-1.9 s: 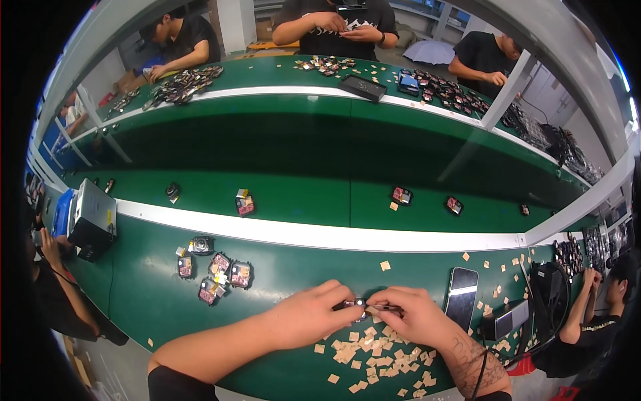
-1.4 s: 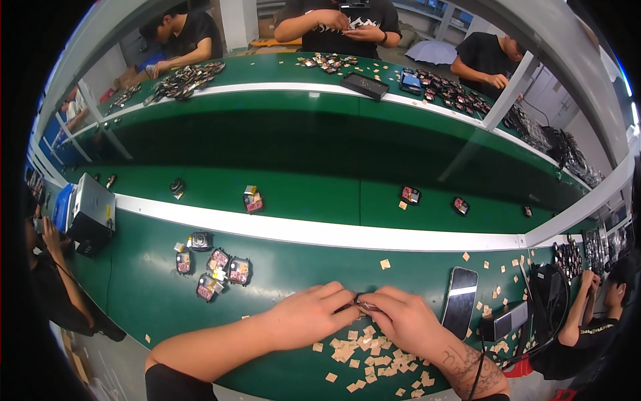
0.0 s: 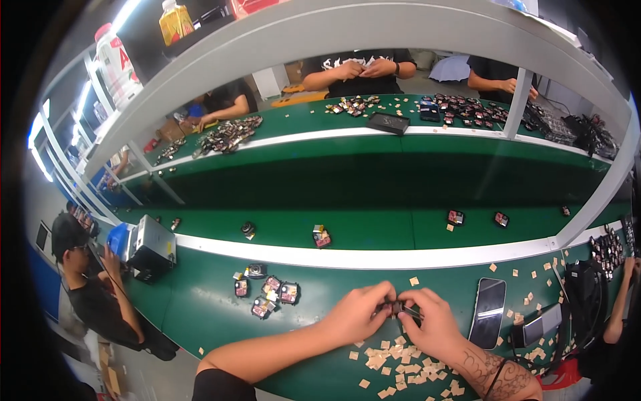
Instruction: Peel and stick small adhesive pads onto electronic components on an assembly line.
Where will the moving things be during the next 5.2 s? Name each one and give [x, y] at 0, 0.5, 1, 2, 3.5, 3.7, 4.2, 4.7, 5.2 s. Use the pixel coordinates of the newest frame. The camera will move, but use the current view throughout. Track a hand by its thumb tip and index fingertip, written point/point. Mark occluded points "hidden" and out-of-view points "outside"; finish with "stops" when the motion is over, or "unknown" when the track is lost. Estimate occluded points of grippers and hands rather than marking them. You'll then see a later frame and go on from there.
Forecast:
black module with red circuit board: [393, 308] [383, 226] stops
black module with red circuit board: [322, 238] [330, 231] [339, 225] [399, 308] [403, 309] [404, 308] [403, 308] [397, 312] [397, 316]
left hand: [392, 313]/[391, 300] [338, 236]/[322, 211] [334, 236]/[330, 214] [391, 320]/[399, 298] [389, 323]/[401, 296] [389, 323]/[401, 298] [388, 321]/[403, 296] [390, 324]/[402, 299] [389, 326]/[402, 301]
right hand: [401, 315]/[402, 301] [409, 303]/[406, 301] [409, 305]/[401, 298] [416, 313]/[411, 307] [413, 317]/[408, 302] [415, 319]/[410, 302] [412, 316]/[411, 302] [412, 318]/[411, 309] [411, 323]/[413, 316]

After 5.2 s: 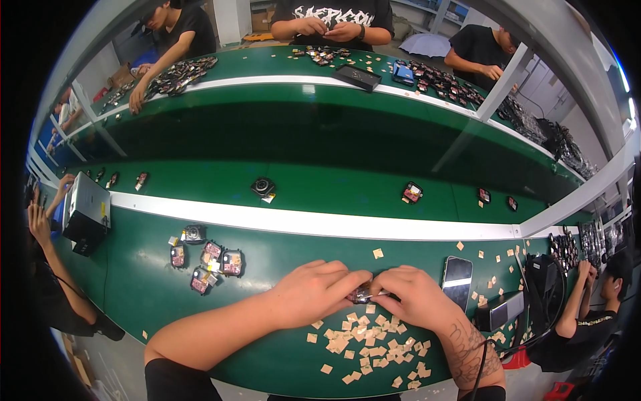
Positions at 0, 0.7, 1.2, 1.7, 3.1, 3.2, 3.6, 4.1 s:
black module with red circuit board: [363, 294] [363, 295] [359, 297] [356, 294] [358, 292] [353, 296] [305, 205] [339, 189]
left hand: [351, 303]/[367, 276] [352, 306]/[366, 279] [348, 311]/[360, 287] [336, 311]/[351, 301] [348, 307]/[355, 291] [350, 308]/[355, 288] [310, 203]/[307, 195] [330, 201]/[350, 186]
right hand: [374, 300]/[378, 293] [377, 303]/[378, 290] [365, 293]/[361, 276] [378, 301]/[370, 291] [365, 293]/[365, 282] [363, 294]/[361, 282] [372, 277]/[379, 259] [378, 271]/[371, 269]

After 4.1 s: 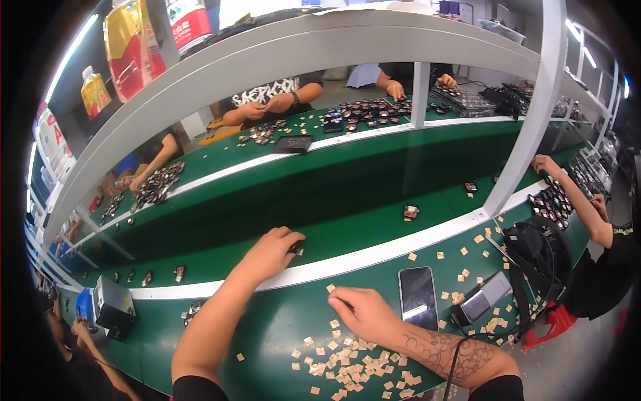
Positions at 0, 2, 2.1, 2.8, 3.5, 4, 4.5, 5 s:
metal tweezers: hidden [344, 340] [345, 341] [339, 351] [334, 351] [333, 358] [332, 358] [337, 345]
black module with red circuit board: [295, 247] [319, 346] [319, 347] [308, 362] [309, 355] [308, 357] [309, 357] [310, 351]
left hand: [292, 259]/[304, 241] [329, 356]/[323, 321] [331, 359]/[325, 325] [321, 382]/[317, 362] [325, 371]/[319, 342] [325, 371]/[315, 341] [325, 370]/[315, 340] [324, 369]/[317, 354]
right hand: [338, 302]/[333, 302] [334, 344]/[331, 335] [334, 345]/[331, 336] [332, 357]/[328, 350] [330, 354]/[324, 347] [334, 357]/[324, 351] [335, 357]/[323, 347] [330, 346]/[324, 341]

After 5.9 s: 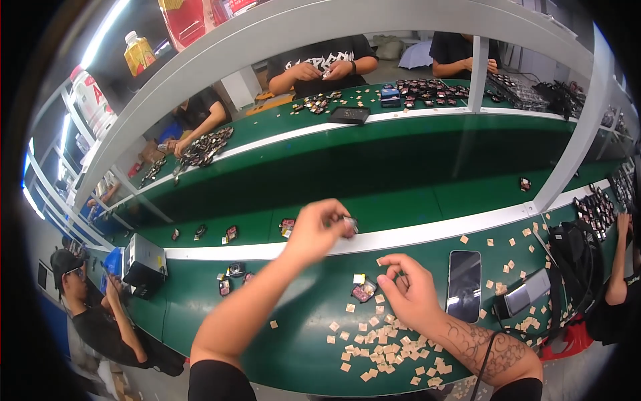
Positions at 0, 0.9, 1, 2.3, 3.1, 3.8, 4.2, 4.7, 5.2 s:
black module with red circuit board: [346, 225] [399, 189] stops
black module with red circuit board: [364, 290] [371, 288] [371, 288] [363, 297] [360, 297] [358, 301] [358, 300] [325, 209] [336, 208]
black module with red circuit board: [287, 228] [287, 228] [287, 228] [287, 228] [287, 228] [287, 228] [287, 228] [287, 228] [358, 230]
left hand: [347, 228]/[347, 222] [367, 304]/[369, 271] [367, 304]/[370, 272] [357, 321]/[369, 309] [366, 319]/[363, 304] [368, 318]/[362, 301] [365, 314]/[361, 296] [326, 215]/[325, 206] [359, 240]/[373, 215]
right hand: [377, 281]/[380, 264] [391, 306]/[385, 295] [391, 306]/[385, 295] [384, 306]/[375, 296] [379, 308]/[371, 297] [376, 302]/[375, 296] [374, 304]/[376, 297] [374, 284]/[376, 279] [367, 293]/[367, 286]

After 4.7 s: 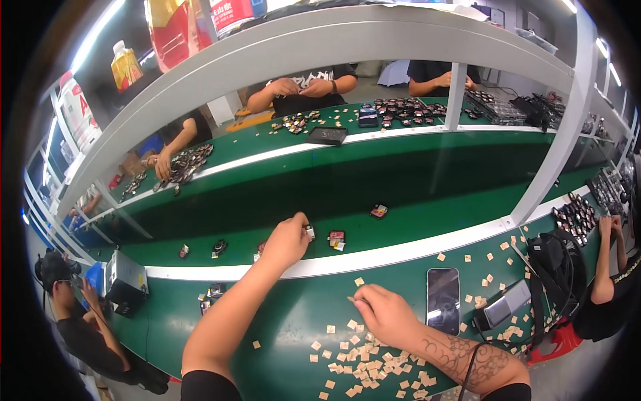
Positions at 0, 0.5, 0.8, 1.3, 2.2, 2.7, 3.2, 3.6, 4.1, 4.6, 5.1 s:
metal tweezers: hidden hidden hidden [361, 312] [375, 309] [372, 318] [363, 321] [372, 320] [370, 325] [367, 313] [365, 310]
black module with red circuit board: [306, 233] [360, 226] [390, 222] stops
black module with red circuit board: [337, 240] [337, 252] [335, 325] [360, 324] [351, 321] [347, 322] [340, 322] [339, 321] [337, 323] [343, 310] [335, 264]
left hand: [307, 238]/[306, 228] [340, 262]/[353, 237] [340, 333]/[348, 305] [349, 336]/[344, 313] [345, 336]/[344, 320] [341, 341]/[346, 330] [337, 338]/[345, 326] [343, 338]/[348, 322] [345, 340]/[344, 321] [342, 316]/[343, 308] [332, 229]/[324, 211]
right hand: [357, 304]/[357, 299] [350, 313]/[349, 306] [355, 333]/[347, 319] [369, 329]/[360, 321] [372, 311]/[369, 303] [364, 323]/[358, 317] [359, 326]/[353, 317] [360, 327]/[356, 317] [356, 325]/[354, 319] [350, 315]/[349, 302] [359, 302]/[357, 297]

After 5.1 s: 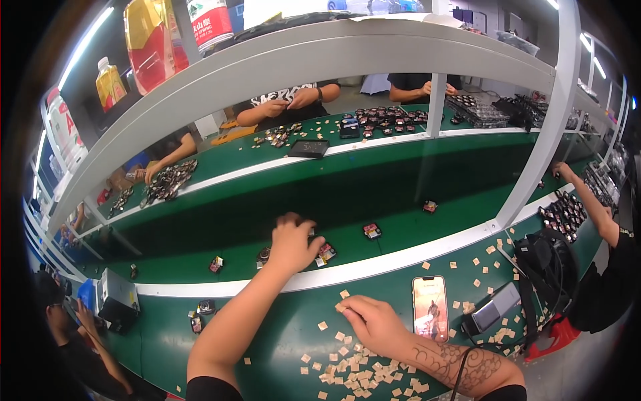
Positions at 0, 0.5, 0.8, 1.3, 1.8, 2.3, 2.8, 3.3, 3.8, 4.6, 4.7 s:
metal tweezers: [351, 321] [349, 318] [347, 316] [359, 324] [355, 327] [369, 318] [348, 323] [360, 326] [358, 334] hidden hidden
black module with red circuit board: [313, 273] [307, 230] stops
black module with red circuit board: [325, 253] [340, 292] [340, 327] [357, 326] [356, 327] [351, 328] [351, 327] [354, 330] [351, 330] [319, 267] [315, 247]
left hand: [314, 240]/[306, 223] [345, 298]/[348, 284] [330, 348]/[333, 312] [338, 341]/[342, 314] [336, 340]/[342, 315] [331, 343]/[339, 331] [331, 342]/[336, 329] [333, 342]/[336, 328] [334, 343]/[332, 327] [312, 281]/[315, 259] [316, 258]/[315, 233]
right hand: [344, 313]/[342, 308] [351, 312]/[343, 303] [355, 319]/[345, 312] [363, 330]/[358, 322] [356, 336]/[349, 326] [360, 326]/[354, 318] [351, 328]/[343, 320] [350, 331]/[345, 324] [352, 335]/[346, 323] [347, 317]/[348, 304] [348, 314]/[348, 307]

